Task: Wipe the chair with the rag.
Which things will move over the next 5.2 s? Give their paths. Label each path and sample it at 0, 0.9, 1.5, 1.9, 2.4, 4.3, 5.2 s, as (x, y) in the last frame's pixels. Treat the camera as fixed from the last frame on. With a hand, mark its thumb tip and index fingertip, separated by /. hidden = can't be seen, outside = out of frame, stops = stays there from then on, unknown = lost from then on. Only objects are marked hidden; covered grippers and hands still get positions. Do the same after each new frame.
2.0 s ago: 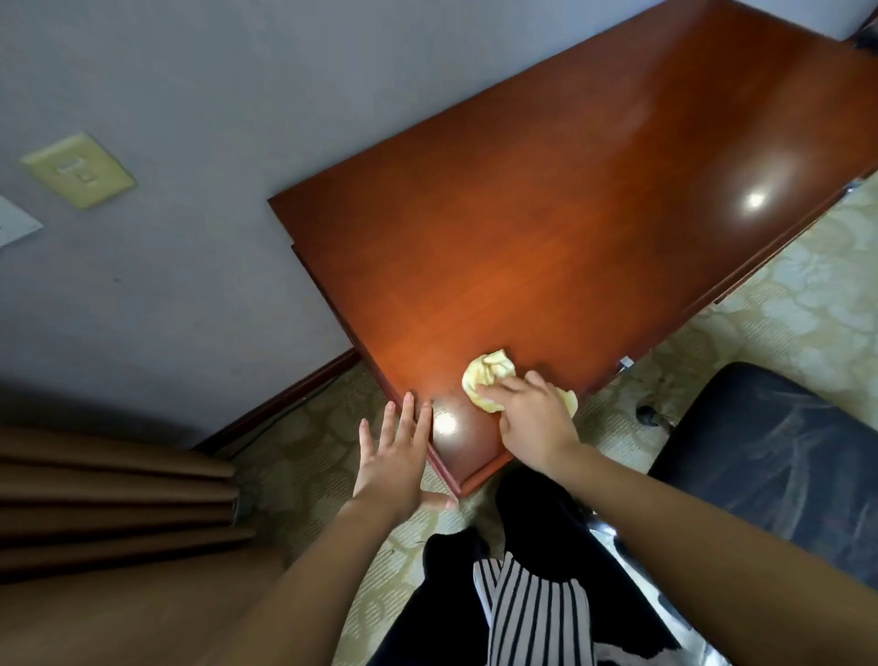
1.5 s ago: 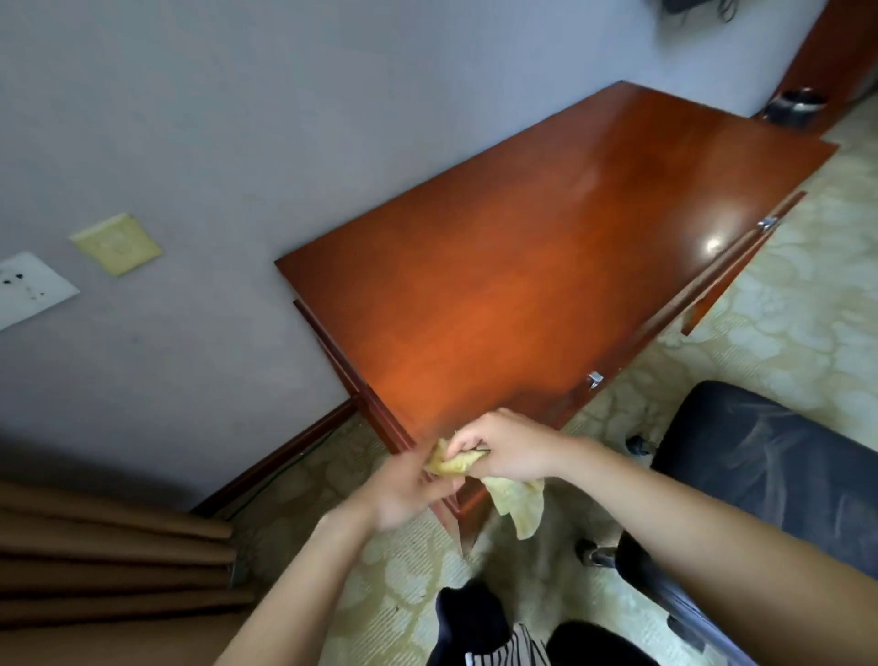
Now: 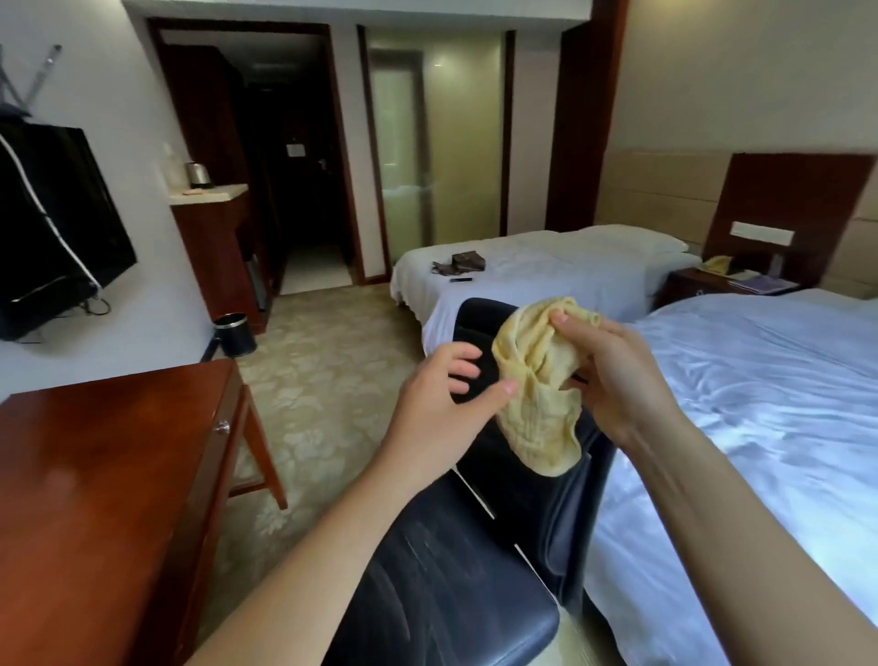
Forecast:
yellow rag: (540, 384) (510, 542) (448, 574) (579, 496) (578, 438) (477, 420) (483, 524)
left hand: (511, 377)/(485, 348) (470, 487)/(487, 500) (465, 508)/(474, 502) (499, 495)/(507, 476) (559, 434)/(564, 423) (524, 542)/(519, 531) (558, 620)/(539, 654)
right hand: (547, 318)/(540, 328) (520, 446)/(492, 462) (438, 552)/(452, 501) (583, 465)/(637, 482) (584, 420)/(599, 434) (481, 422)/(479, 402) (488, 518)/(482, 520)

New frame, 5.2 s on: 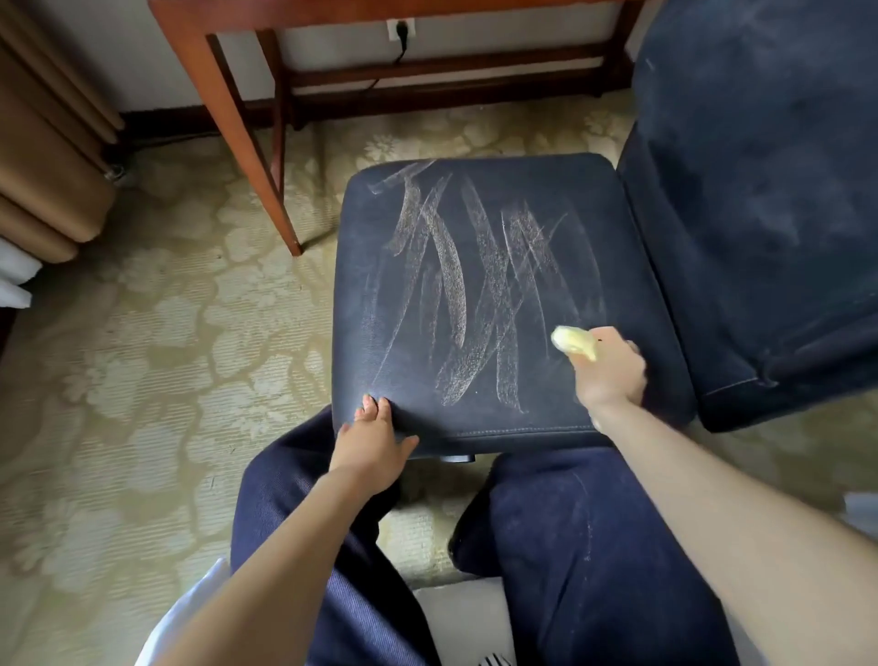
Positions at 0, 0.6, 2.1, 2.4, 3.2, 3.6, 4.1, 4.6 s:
yellow rag: (578, 342) (416, 414) (479, 401) (624, 393) (435, 351) (414, 412) (422, 422) (395, 394)
left hand: (413, 431)/(382, 391) (360, 444)/(376, 392) (386, 455)/(379, 393) (391, 456)/(382, 394) (371, 426)/(349, 374) (358, 414)/(342, 368) (348, 413)/(346, 372) (346, 412)/(345, 372)
right hand: (588, 350)/(587, 344) (420, 437)/(400, 414) (507, 426)/(480, 411) (639, 401)/(628, 376) (433, 371)/(420, 347) (429, 440)/(400, 434) (437, 424)/(420, 447) (415, 397)/(394, 403)

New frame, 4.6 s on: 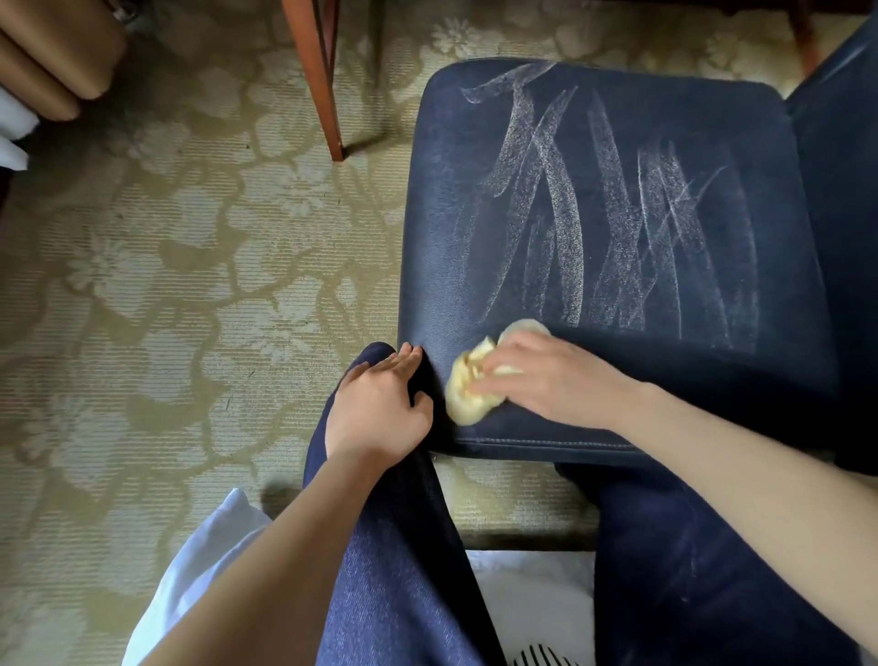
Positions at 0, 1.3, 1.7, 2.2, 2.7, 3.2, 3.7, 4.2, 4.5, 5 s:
yellow rag: (480, 373) (646, 320) (504, 276) (613, 372) (560, 298) (463, 367) (449, 190) (446, 325) (470, 403) (450, 237)
black leather swivel chair: (720, 268) (720, 268) (720, 268) (720, 268) (720, 268) (720, 268) (720, 268) (720, 268) (720, 268) (706, 256)
left hand: (416, 386)/(416, 332) (417, 389)/(419, 337) (416, 385)/(418, 333) (417, 386)/(419, 336) (414, 383)/(419, 334) (431, 397)/(433, 342) (432, 397)/(431, 333) (371, 379)/(396, 357) (398, 379)/(395, 321) (477, 440)/(426, 316)
right hand: (503, 381)/(478, 386) (652, 302)/(652, 306) (501, 282)/(502, 264) (614, 384)/(602, 365) (563, 301)/(561, 286) (489, 378)/(467, 379) (443, 202)/(423, 198) (438, 369)/(424, 363) (463, 443)/(460, 448) (454, 259)/(438, 243)

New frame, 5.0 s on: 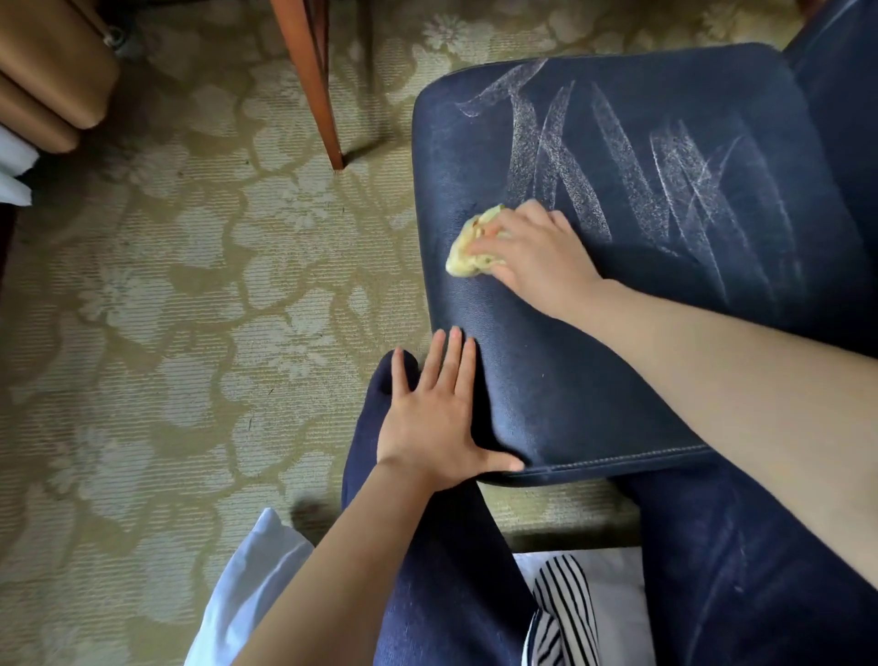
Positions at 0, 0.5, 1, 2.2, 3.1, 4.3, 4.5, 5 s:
yellow rag: (480, 243) (550, 365) (779, 361) (779, 372) (815, 282) outside (867, 250) (766, 307)
black leather swivel chair: (741, 240) (746, 241) (744, 240) (776, 236) (782, 244) (796, 242) (811, 243) (796, 244)
left hand: (528, 452)/(463, 327) (522, 459)/(467, 334) (540, 483)/(473, 364) (680, 438)/(586, 311) (681, 441)/(590, 313) (688, 442)/(599, 313) stops
right hand: (485, 265)/(468, 250) (574, 401)/(542, 387) (789, 396)/(766, 360) (784, 414)/(775, 375) (788, 301)/(773, 272) outside outside/(877, 250) (759, 340)/(738, 296)

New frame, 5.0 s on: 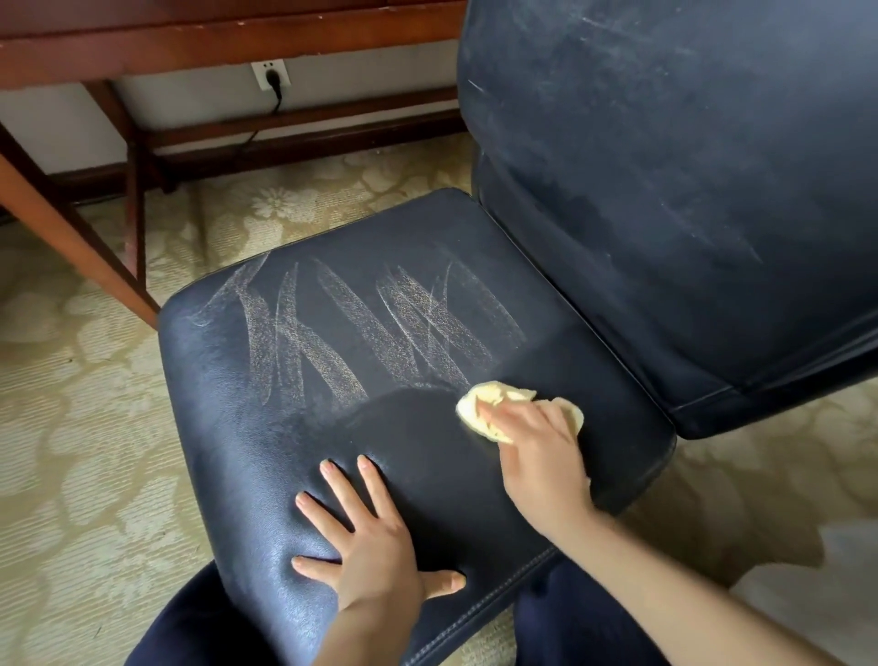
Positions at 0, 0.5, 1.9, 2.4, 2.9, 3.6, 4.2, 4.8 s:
yellow rag: (503, 409) (525, 425) (409, 443) (543, 321) (491, 364) (432, 521) (568, 458) (464, 627)
black leather swivel chair: (514, 343) (515, 350) (500, 339) (496, 333) (497, 340) (480, 332) (457, 322) (454, 322)
left hand: (472, 576)/(352, 459) (382, 541)/(275, 442) (345, 518)/(229, 441) (347, 516)/(228, 443) (355, 513)/(240, 438) (359, 548)/(251, 470) (399, 665)/(315, 545) (373, 628)/(347, 547)
right hand: (511, 441)/(477, 407) (567, 460)/(521, 425) (429, 469)/(398, 448) (539, 325)/(527, 327) (490, 388)/(468, 368) (457, 562)/(412, 550) (573, 472)/(551, 437) (473, 659)/(420, 618)

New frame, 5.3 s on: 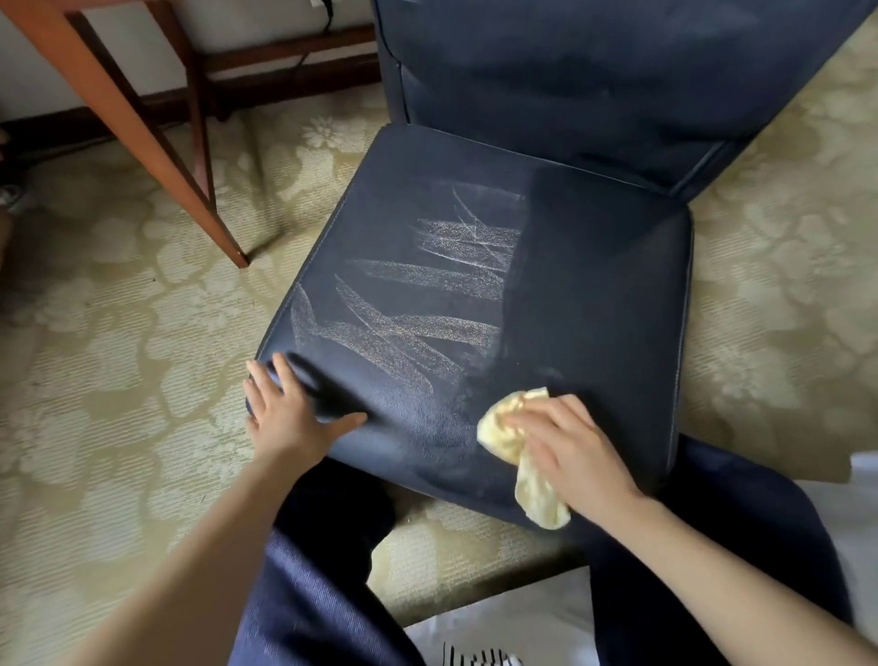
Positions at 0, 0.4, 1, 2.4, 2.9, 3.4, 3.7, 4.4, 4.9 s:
yellow rag: (521, 446) (540, 317) (516, 399) (454, 392) (590, 401) (620, 371) (471, 387) (571, 432) (648, 394)
black leather swivel chair: (521, 231) (523, 227) (499, 226) (471, 232) (454, 237) (468, 235) (472, 238) (477, 239) (478, 245)
left hand: (363, 411)/(269, 349) (353, 406)/(261, 344) (366, 455)/(278, 394) (380, 458)/(317, 378) (379, 467)/(309, 388) (391, 464)/(326, 384) (391, 466)/(326, 385) (389, 474)/(327, 387) (401, 475)/(336, 388)
right hand: (540, 437)/(510, 414) (561, 311)/(532, 281) (496, 411)/(483, 383) (435, 418)/(411, 393) (600, 421)/(549, 399) (582, 376)/(576, 340) (456, 401)/(428, 379) (590, 454)/(552, 434) (636, 408)/(636, 378)

